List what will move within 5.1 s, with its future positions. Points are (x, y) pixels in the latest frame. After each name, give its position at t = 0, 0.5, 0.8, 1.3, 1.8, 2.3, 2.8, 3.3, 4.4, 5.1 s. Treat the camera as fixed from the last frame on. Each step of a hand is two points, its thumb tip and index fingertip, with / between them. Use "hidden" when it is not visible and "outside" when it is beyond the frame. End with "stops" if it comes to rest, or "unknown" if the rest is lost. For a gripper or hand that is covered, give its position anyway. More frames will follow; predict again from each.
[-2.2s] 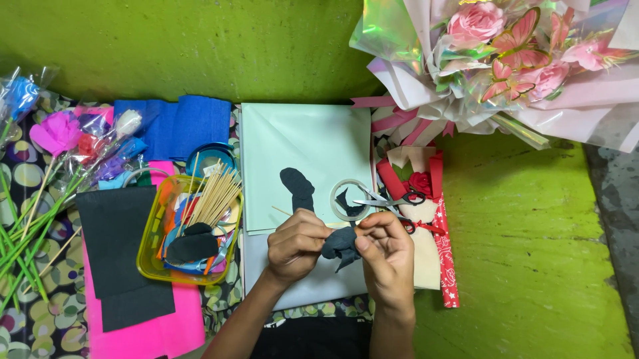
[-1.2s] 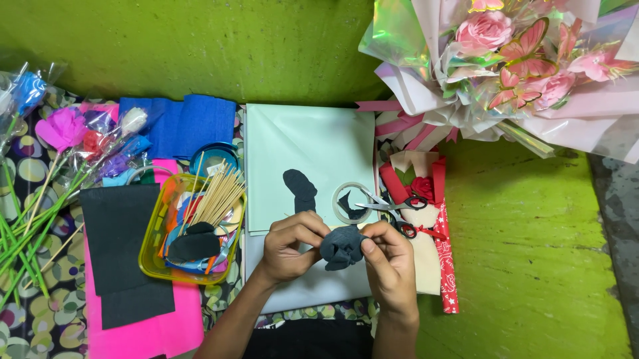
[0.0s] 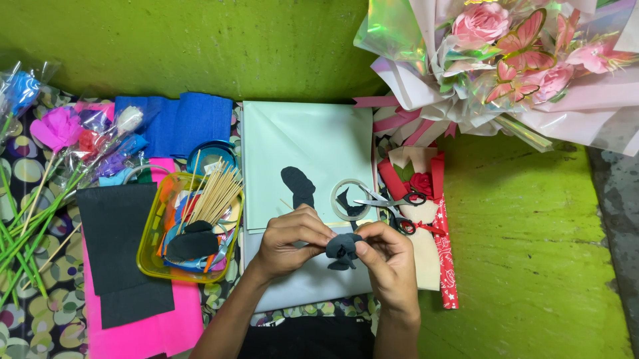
black paper rose on a wooden stick: (342, 248) (329, 214) (336, 210) (344, 218) (346, 227) (342, 228) (347, 227) (353, 226) (296, 223) (319, 193)
left hand: (333, 250)/(330, 244) (323, 221)/(317, 226) (329, 215)/(326, 222) (329, 227)/(333, 231) (335, 234)/(334, 228) (336, 233)/(329, 227) (339, 235)/(338, 234) (339, 239)/(342, 237) (310, 234)/(307, 235) (314, 214)/(299, 211)
right hand: (357, 243)/(356, 241) (354, 227)/(357, 215) (328, 223)/(334, 215) (344, 219)/(335, 224) (343, 226)/(335, 228) (353, 235)/(350, 230) (348, 241)/(342, 231) (346, 236)/(348, 227) (361, 224)/(372, 212) (338, 216)/(343, 212)

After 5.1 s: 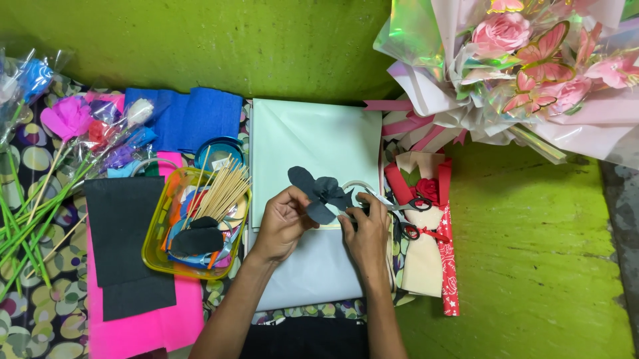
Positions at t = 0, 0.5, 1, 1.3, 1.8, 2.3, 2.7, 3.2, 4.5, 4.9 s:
black paper rose on a wooden stick: (326, 195) (326, 196) (328, 219) (337, 238) (339, 244) (347, 244) (341, 239) (323, 212) (330, 187) (334, 167)
roll of white tape: (358, 198) (369, 206) (377, 222) (367, 220) (369, 225) (387, 227) (391, 223) (381, 222) (359, 219) (339, 237)
left hand: (320, 216)/(305, 212) (331, 216)/(305, 222) (324, 226)/(301, 236) (333, 237)/(313, 249) (338, 251)/(317, 250) (345, 252)/(338, 245) (341, 250)/(334, 242) (327, 225)/(312, 228) (331, 224)/(330, 210) (342, 214)/(337, 190)
right hand: (342, 218)/(347, 214) (374, 217)/(374, 215) (384, 241)/(386, 246) (378, 244)/(371, 236) (359, 237)/(373, 240) (375, 235)/(386, 243) (393, 234)/(391, 237) (417, 217)/(409, 226) (366, 234)/(357, 223) (344, 270)/(329, 258)

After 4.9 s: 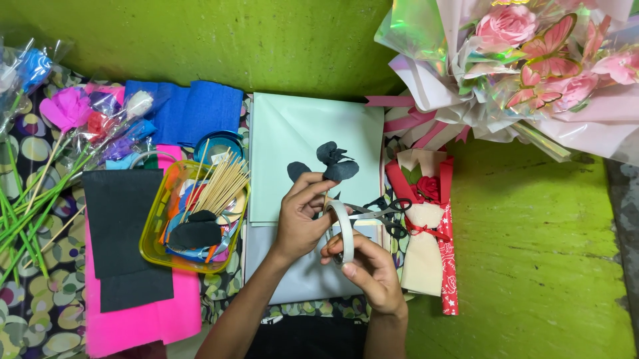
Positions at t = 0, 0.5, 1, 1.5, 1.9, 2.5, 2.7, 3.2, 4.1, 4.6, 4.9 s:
black paper rose on a wooden stick: (335, 162) (334, 167) (332, 180) (333, 181) (345, 188) (344, 192) (348, 195) (353, 199) (350, 201) (348, 198) (348, 196)
roll of white tape: (339, 230) (343, 231) (347, 232) (346, 236) (360, 241) (355, 249) (356, 251) (357, 254) (346, 242) (344, 239) (344, 237)
left hand: (343, 210)/(339, 185) (340, 210)/(338, 187) (331, 214)/(332, 200) (332, 213)/(332, 204) (343, 223)/(342, 213) (339, 228)/(339, 214) (342, 228)/(343, 215) (345, 237)/(343, 222) (338, 233)/(336, 220) (338, 230)/(334, 217) (336, 228)/(335, 215)
right hand: (344, 265)/(329, 252) (350, 266)/(337, 246) (362, 254)/(349, 258) (357, 270)/(344, 261) (378, 274)/(366, 277) (368, 281)/(349, 277) (367, 290)/(351, 290) (370, 284)/(359, 293) (363, 260)/(354, 273) (361, 254)/(355, 272) (362, 254)/(356, 271)

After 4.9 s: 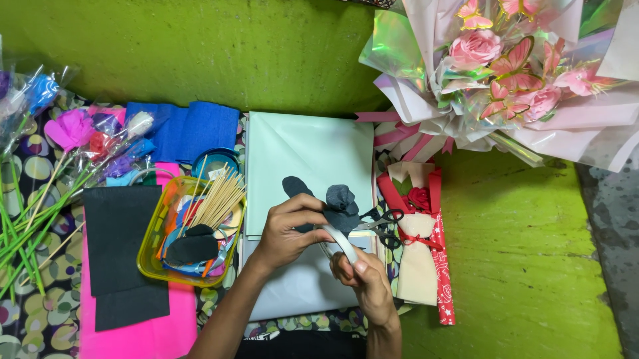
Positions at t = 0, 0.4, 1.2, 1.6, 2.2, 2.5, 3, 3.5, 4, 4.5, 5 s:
black paper rose on a wooden stick: (340, 205) (342, 205) (347, 216) (324, 189) (349, 190) (351, 190) (348, 184) (354, 188) (353, 188) (361, 189) (343, 166)
roll of white tape: (338, 245) (340, 245) (340, 248) (334, 236) (330, 229) (332, 231) (334, 232) (334, 237) (341, 230) (345, 239) (354, 223)
black-handled scissors: (373, 224) (373, 224) (373, 224) (373, 224) (373, 224) (374, 226) (389, 225) (374, 231) (387, 233) (374, 224) (394, 214)
left hand: (330, 236)/(329, 224) (332, 238)/(329, 226) (336, 236)/(337, 232) (316, 210)/(316, 210) (336, 212)/(339, 213) (339, 212)/(337, 213) (336, 204)/(335, 204) (341, 209)/(340, 210) (339, 209)/(338, 209) (347, 209)/(347, 210) (334, 187)/(338, 190)
right hand: (356, 261)/(350, 279) (356, 260)/(351, 280) (334, 248)/(332, 254) (323, 255)/(317, 257) (357, 238)/(349, 229) (385, 241)/(391, 219) (402, 246)/(404, 225) (391, 255)/(397, 227) (409, 261)/(412, 230) (392, 245)/(396, 227) (403, 234)/(403, 223)

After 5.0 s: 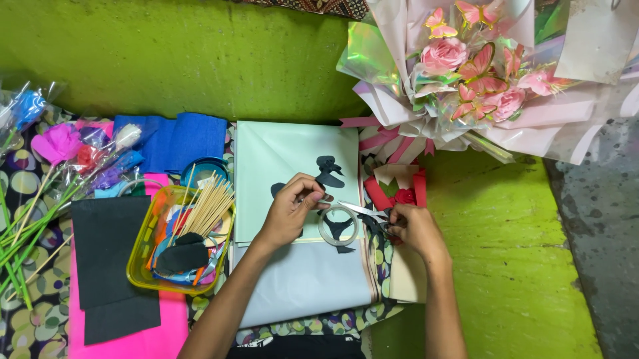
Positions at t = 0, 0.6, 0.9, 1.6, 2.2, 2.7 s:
black paper rose on a wooden stick: (327, 170) (337, 186) (334, 189) (337, 210) (329, 217) (327, 229)
left hand: (319, 191)/(324, 193) (324, 206)/(327, 209) (326, 217)/(331, 214) (326, 233)/(337, 229) (319, 231)/(305, 235) (317, 236)/(318, 234)
right hand: (390, 235)/(390, 224) (328, 224)/(331, 210) (334, 229)/(335, 229) (367, 242)/(365, 244) (354, 279)/(341, 256) (361, 276)/(344, 237)

